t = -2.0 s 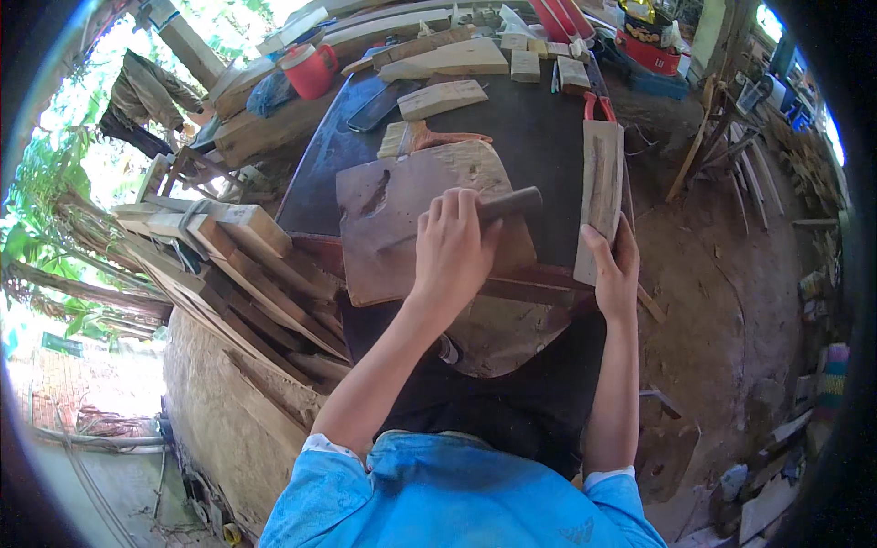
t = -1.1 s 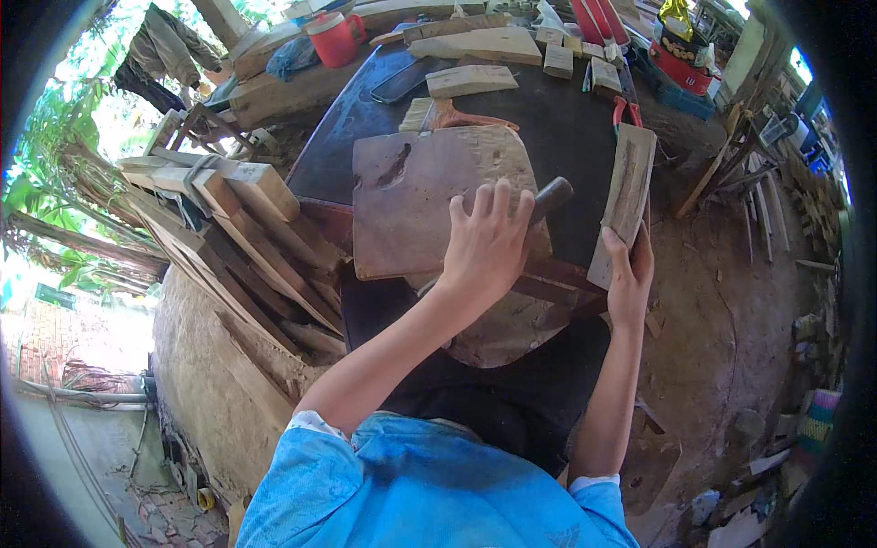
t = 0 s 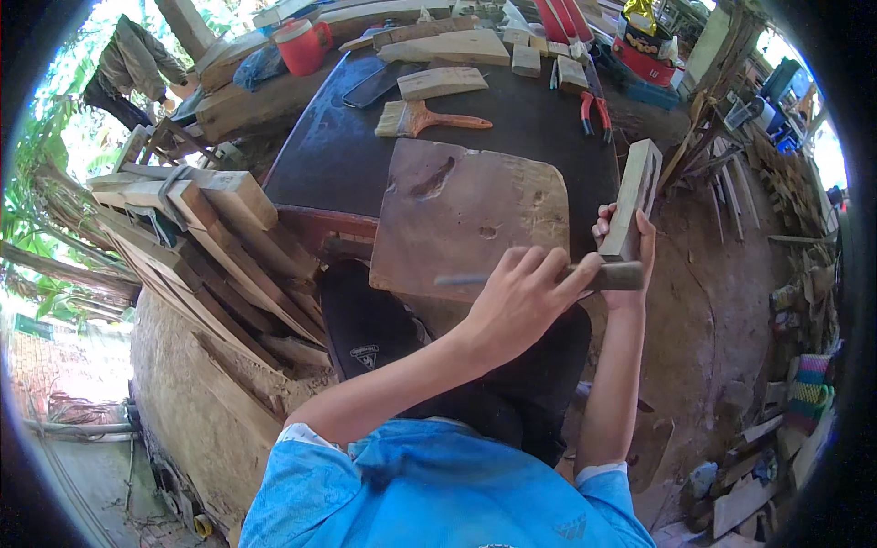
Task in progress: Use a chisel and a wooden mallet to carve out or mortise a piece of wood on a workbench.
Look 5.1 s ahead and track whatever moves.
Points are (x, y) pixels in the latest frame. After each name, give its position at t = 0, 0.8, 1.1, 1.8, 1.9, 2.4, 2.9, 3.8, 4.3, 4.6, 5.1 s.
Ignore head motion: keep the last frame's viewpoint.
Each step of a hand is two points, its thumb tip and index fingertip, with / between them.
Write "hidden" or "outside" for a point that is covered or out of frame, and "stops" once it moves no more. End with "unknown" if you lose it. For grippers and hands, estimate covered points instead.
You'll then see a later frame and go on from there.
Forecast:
wooden-handled chisel: (575, 277) (570, 186) (585, 189) (580, 178) (580, 174) (578, 173) (577, 161) (566, 152) stops
long wooden block mallet: (633, 200) (631, 199) (632, 202) (632, 204) (632, 203) (632, 202) (796, 260) (669, 230) (657, 211) (782, 259) (766, 248)
left hand: (573, 294)/(585, 255) (579, 201)/(561, 173) (576, 204)/(582, 168) (579, 192)/(566, 167) (579, 189)/(565, 164) (581, 190)/(565, 161) (582, 179)/(562, 149) (576, 169)/(552, 141) stops
right hand: (642, 211)/(614, 207) (642, 208)/(616, 202) (644, 209)/(620, 202) (643, 211)/(621, 200) (643, 210)/(620, 201) (642, 210)/(618, 204) (781, 261)/(768, 224) (686, 264)/(672, 244) (686, 253)/(672, 229) (757, 248)/(749, 217) (737, 245)/(730, 218)

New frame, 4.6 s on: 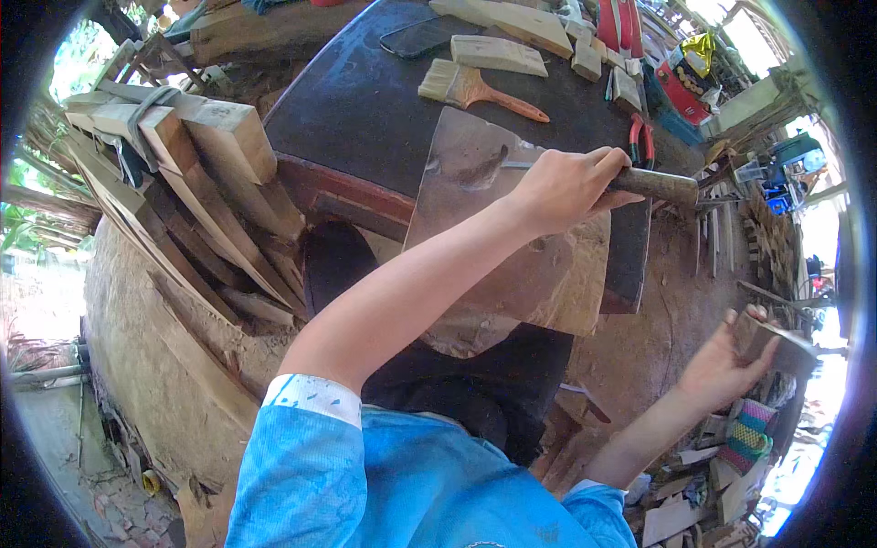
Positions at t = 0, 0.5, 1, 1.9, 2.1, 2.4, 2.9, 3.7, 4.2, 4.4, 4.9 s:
wooden-handled chisel: (625, 179) (619, 178) (615, 184) (610, 181) (612, 176) (597, 203) (595, 197) (570, 195) stops
long wooden block mallet: (774, 344) (765, 331) (762, 327) (724, 300) (660, 272) (695, 253) (663, 224) (648, 211) stops
left hand: (630, 202)/(611, 164) (630, 203)/(608, 166) (625, 205)/(599, 171) (623, 203)/(594, 170) (626, 200)/(595, 168) (608, 225)/(592, 186) (611, 188)/(590, 168) (464, 142)/(472, 136) (478, 139)/(471, 133) (480, 146)/(461, 144) (476, 136)/(463, 127)
right hand: (758, 328)/(758, 296) (744, 320)/(743, 291) (749, 321)/(741, 290) (714, 306)/(704, 282) (658, 312)/(647, 292) (676, 275)/(676, 267) (646, 250)/(652, 240) (620, 241)/(653, 235) stops

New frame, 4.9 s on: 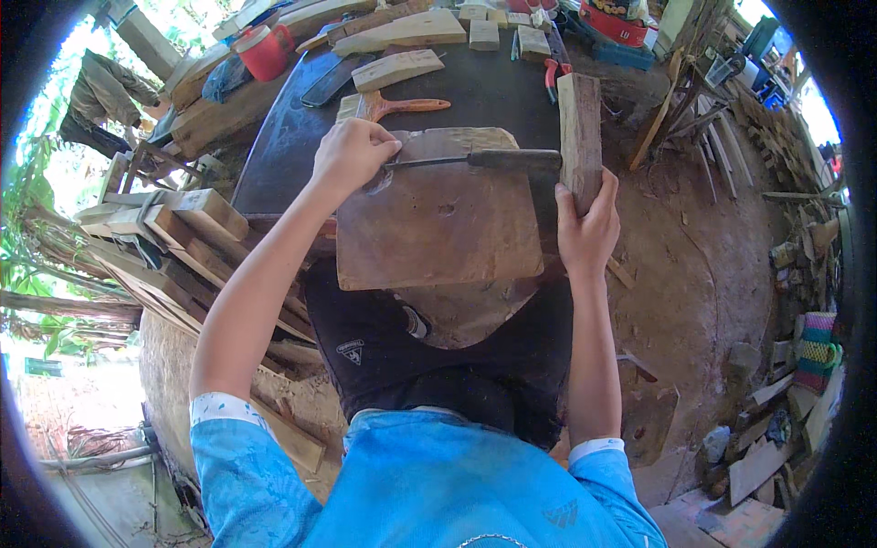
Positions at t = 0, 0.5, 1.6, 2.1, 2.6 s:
left hand: (396, 143)/(387, 140) (393, 115)/(385, 112) outside outside (545, 520)/(565, 480)

